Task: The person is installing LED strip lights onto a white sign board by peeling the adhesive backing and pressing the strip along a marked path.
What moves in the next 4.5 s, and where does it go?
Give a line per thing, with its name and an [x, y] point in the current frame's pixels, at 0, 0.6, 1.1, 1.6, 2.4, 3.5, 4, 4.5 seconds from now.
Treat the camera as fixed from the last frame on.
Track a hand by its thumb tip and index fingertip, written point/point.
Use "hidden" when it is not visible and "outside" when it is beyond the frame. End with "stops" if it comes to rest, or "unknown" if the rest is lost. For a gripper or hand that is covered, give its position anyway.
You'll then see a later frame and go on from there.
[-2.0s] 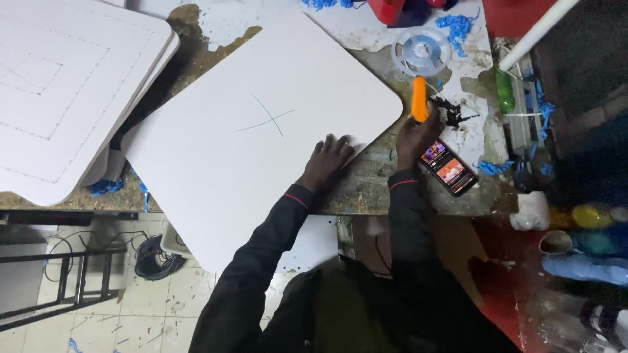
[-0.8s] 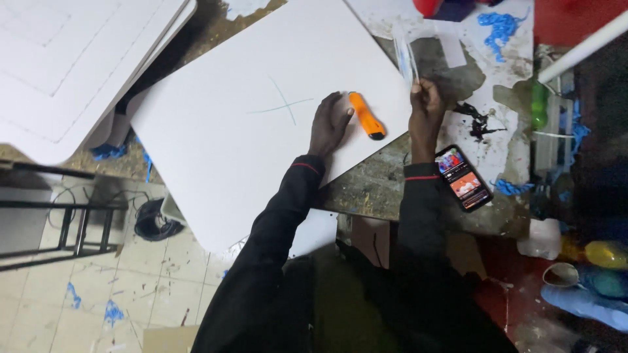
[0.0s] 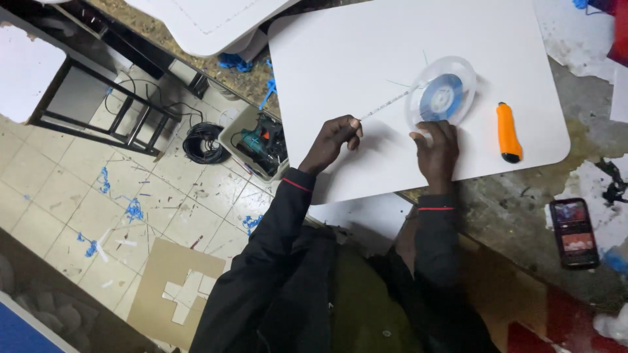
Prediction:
translucent plastic reel: [442, 96] [407, 107] [407, 107] [407, 107] [393, 118] [405, 95] [345, 58] [369, 101]
LED strip with blue backing: [432, 96] [378, 90] [380, 107] [398, 121] [366, 103] [372, 125] [370, 128] [385, 126]
left hand: [358, 119]/[364, 135] [306, 105]/[305, 119] [333, 125]/[334, 139] [323, 124]/[315, 94] [287, 61]/[288, 50] [385, 105]/[378, 92] [331, 67]/[316, 56] [357, 91]/[355, 64]
right hand: [407, 131]/[417, 126] [307, 114]/[308, 108] [345, 128]/[342, 128] [421, 139]/[422, 138] [380, 151]/[383, 145] [394, 138]/[390, 130] [395, 129]/[397, 117] [392, 121]/[392, 116]

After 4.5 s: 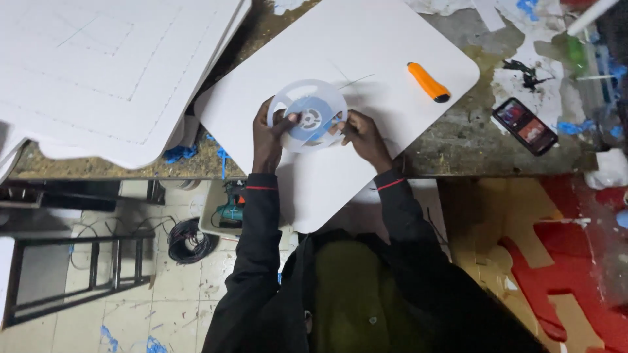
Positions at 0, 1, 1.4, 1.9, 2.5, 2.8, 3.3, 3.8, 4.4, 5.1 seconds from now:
translucent plastic reel: [309, 117] [294, 123] [296, 128] [275, 115] [278, 123] [268, 125] [257, 118] [258, 128] [272, 115] [239, 122]
LED strip with blue backing: [334, 127] [338, 142] [361, 132] [347, 112] [322, 122] [320, 104] [350, 103] [362, 110] [338, 158] [361, 136]
left hand: [296, 113]/[281, 94] [288, 118]/[274, 97] [294, 132]/[282, 98] [262, 122]/[266, 108] [266, 132]/[268, 113] [262, 134]/[264, 116] [247, 129]/[250, 113] [246, 138]/[251, 127] [258, 124]/[266, 114] [226, 136]/[225, 124]
right hand: [337, 121]/[334, 117] [330, 132]/[328, 104] [354, 122]/[348, 114] [390, 97]/[391, 80] [312, 131]/[306, 112] [331, 102]/[326, 105] [315, 115]/[307, 82] [309, 103]/[305, 107] [322, 159]/[300, 113] [401, 51]/[402, 49]

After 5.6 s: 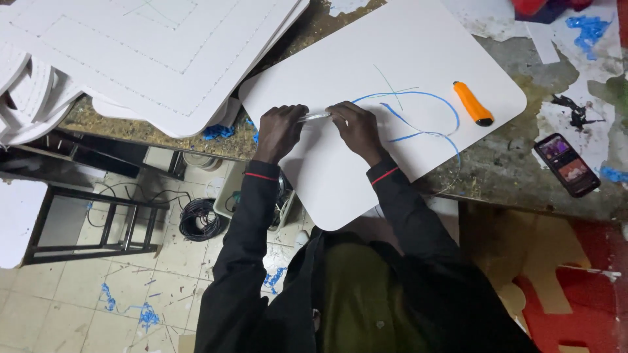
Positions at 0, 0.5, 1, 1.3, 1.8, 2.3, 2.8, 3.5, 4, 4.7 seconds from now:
translucent plastic reel: [310, 116] [287, 115] [315, 120] [292, 116] [315, 120] [285, 116] [298, 118] [288, 115] [281, 121] [299, 130]
LED strip with blue backing: [417, 113] [418, 106] [425, 112] [423, 113] [419, 114] [408, 109] [408, 111] [399, 111] [403, 117] [398, 114]
left hand: [299, 122]/[305, 114] [272, 124]/[278, 117] [305, 123]/[311, 118] [274, 121]/[280, 117] [305, 124]/[314, 116] [272, 123]/[276, 112] [287, 128]/[291, 117] [275, 119]/[283, 112] [266, 130]/[272, 118] [281, 138]/[288, 118]
right hand: [333, 115]/[325, 109] [475, 68]/[473, 63] [344, 125]/[334, 119] [463, 81]/[458, 72] [337, 124]/[335, 116] [438, 94]/[446, 71] [324, 133]/[311, 108] [395, 124]/[379, 95] [357, 105]/[351, 103] [329, 123]/[323, 128]

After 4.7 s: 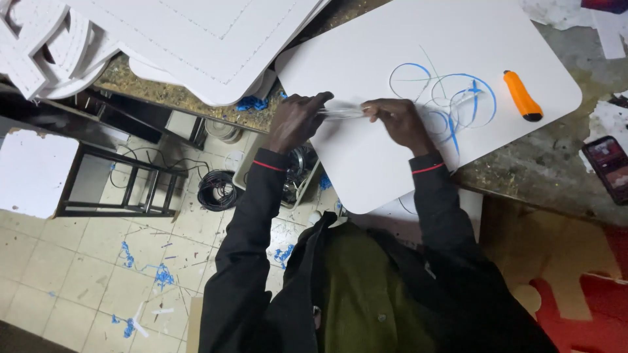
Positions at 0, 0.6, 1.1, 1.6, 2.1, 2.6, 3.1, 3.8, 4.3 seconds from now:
translucent plastic reel: [334, 112] [334, 109] [317, 106] [325, 115] [306, 114] [306, 120] [277, 119] [435, 47] hidden
LED strip with blue backing: [446, 103] [438, 108] [426, 108] [439, 107] [429, 105] [438, 107] [411, 96] [429, 104] [429, 111]
left hand: [318, 118]/[329, 98] [319, 117]/[325, 104] [302, 118]/[308, 100] [322, 119]/[324, 105] [298, 123]/[300, 106] [299, 125]/[306, 102] [266, 122]/[272, 98] [326, 105]/[322, 85] [421, 184]/[425, 169]
right hand: [371, 107]/[363, 111] [348, 122]/[349, 99] [451, 72]/[441, 76] [349, 123]/[338, 108] [471, 73]/[472, 48] [340, 119]/[336, 114] [441, 54]/[436, 46] [410, 112]/[433, 94] [452, 171]/[463, 161]

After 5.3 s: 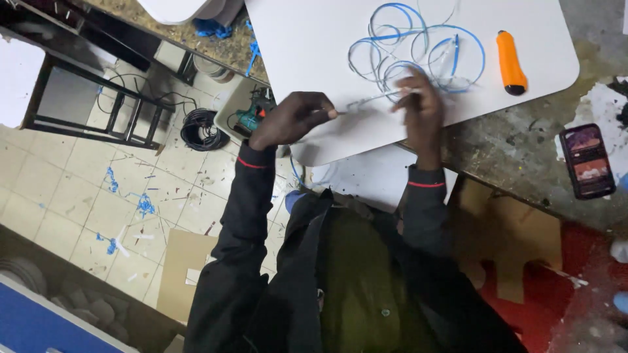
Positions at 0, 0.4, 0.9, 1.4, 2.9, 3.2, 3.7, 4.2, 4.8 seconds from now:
LED strip with blue backing: [412, 59] [399, 51] [369, 40] [360, 30] [376, 49] [372, 47] [370, 49] [370, 50] [359, 55]
left hand: [334, 115]/[337, 116] [249, 55]/[252, 60] [246, 50]/[250, 54] [240, 75]/[248, 76] [262, 77]/[268, 80] [286, 96]/[289, 91] [268, 94]/[268, 73] [267, 98]/[264, 82] [244, 79]/[249, 70]
right hand: [405, 91]/[399, 81] [425, 77]/[429, 65] [298, 71]/[295, 71] [333, 62]/[330, 61] [322, 104]/[328, 82] [283, 96]/[276, 86] [281, 104]/[283, 92] [286, 104]/[286, 98] [469, 103]/[502, 83]

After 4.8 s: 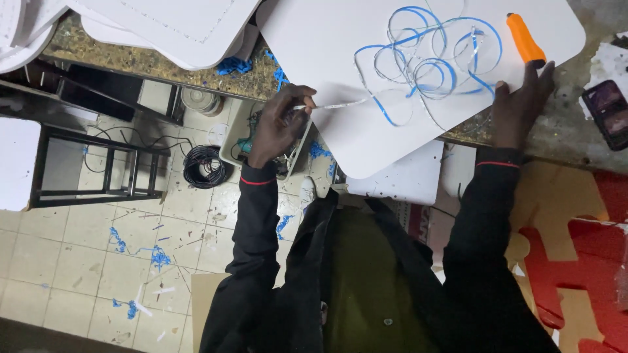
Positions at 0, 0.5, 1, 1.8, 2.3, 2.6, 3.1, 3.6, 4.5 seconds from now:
LED strip with blue backing: [432, 61] [419, 49] [416, 49] [422, 47] [421, 45] [421, 47] [429, 57] [431, 57] [424, 54]
left hand: [308, 107]/[313, 97] [300, 111]/[310, 94] [298, 93]/[300, 85] [314, 96]/[314, 96] [300, 86]/[289, 76] [304, 91]/[287, 74] [313, 114]/[297, 100] [298, 96]/[284, 87] [291, 85]/[291, 75]
right hand: [504, 84]/[534, 59] [313, 118]/[307, 119] [315, 110]/[312, 114] [321, 103]/[319, 107] [324, 103]/[320, 108] [327, 103]/[324, 108] [344, 116]/[341, 116] [314, 99]/[313, 98] [307, 85]/[305, 90]

